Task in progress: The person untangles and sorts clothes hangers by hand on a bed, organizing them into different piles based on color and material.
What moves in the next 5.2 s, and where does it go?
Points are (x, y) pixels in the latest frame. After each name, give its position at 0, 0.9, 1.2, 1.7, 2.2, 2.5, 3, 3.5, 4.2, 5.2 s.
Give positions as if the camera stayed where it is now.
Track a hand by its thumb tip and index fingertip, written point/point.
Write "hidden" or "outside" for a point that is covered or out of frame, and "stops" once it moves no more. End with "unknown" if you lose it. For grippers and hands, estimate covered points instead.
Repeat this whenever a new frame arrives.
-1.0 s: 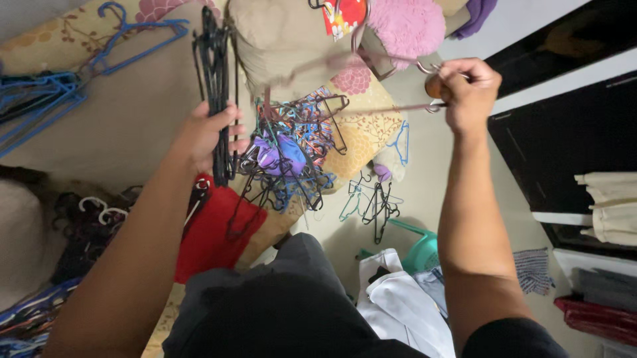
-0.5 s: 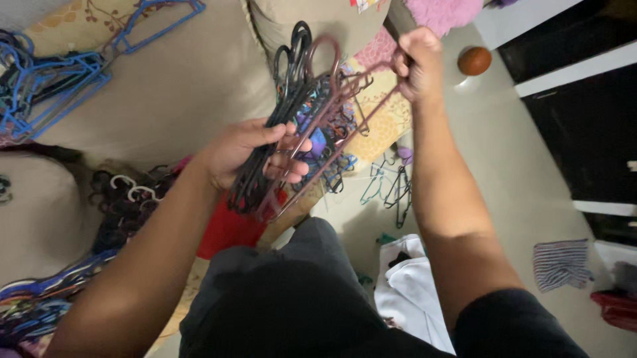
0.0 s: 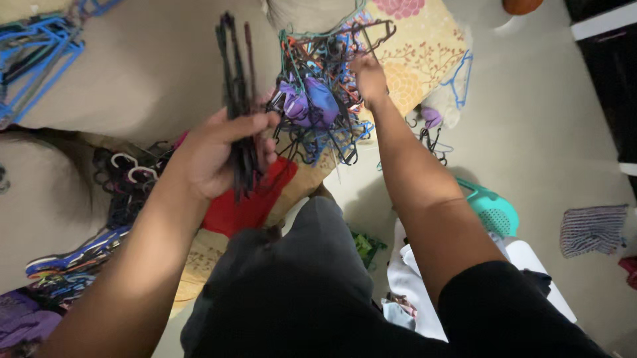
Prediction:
bunch of black hangers: (237, 109) (202, 93) (130, 164) (77, 287) (113, 260) (182, 190) (264, 133) (227, 163) (156, 190) (319, 82)
maroon hanger: (253, 99) (227, 100) (152, 148) (88, 266) (122, 243) (193, 177) (277, 125) (241, 154) (168, 176) (331, 81)
thin black hanger: hidden (303, 107) (258, 42) outside outside stops
teal hanger: (317, 38) (317, 38) (317, 38) (317, 38) (317, 38) (317, 38) (317, 38) (277, 25) outside (171, 20)
left hand: (262, 123)/(267, 111) (222, 118)/(223, 107) (156, 188)/(158, 171) (107, 307)/(115, 285) (141, 282)/(146, 261) (202, 219)/(206, 202) (281, 154)/(279, 147) (248, 184)/(246, 175) (180, 206)/(182, 194) (337, 81)/(335, 83)
right hand: (355, 60)/(351, 66) (335, 77)/(334, 84) (317, 21)/(313, 24) (11, 27)/outside (86, 24)/(76, 21) (289, 46)/(295, 54) (325, 114)/(333, 103) (324, 59)/(320, 62) outside/(129, 8) (311, 152)/(327, 142)

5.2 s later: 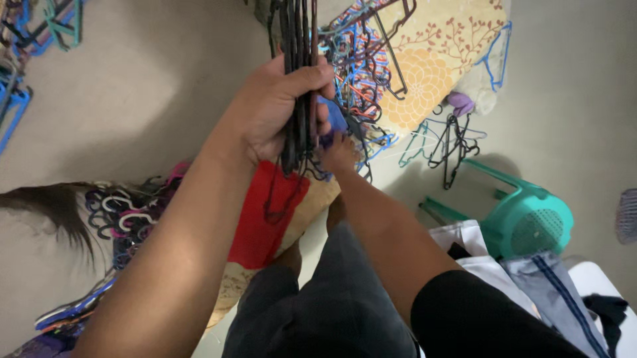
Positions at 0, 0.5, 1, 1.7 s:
bunch of black hangers: (297, 75) (297, 87) (241, 70) (229, 87)
maroon hanger: (315, 70) (313, 80) (269, 69) (275, 68)
black plastic hanger: (356, 144) (368, 138) (383, 46) hidden
left hand: (324, 69)/(322, 72) (323, 80)/(321, 76) (276, 106)/(273, 92) (290, 110)/(298, 103)
right hand: (319, 150)/(337, 134) (330, 126)/(336, 115) (409, 31)/(399, 24) unknown

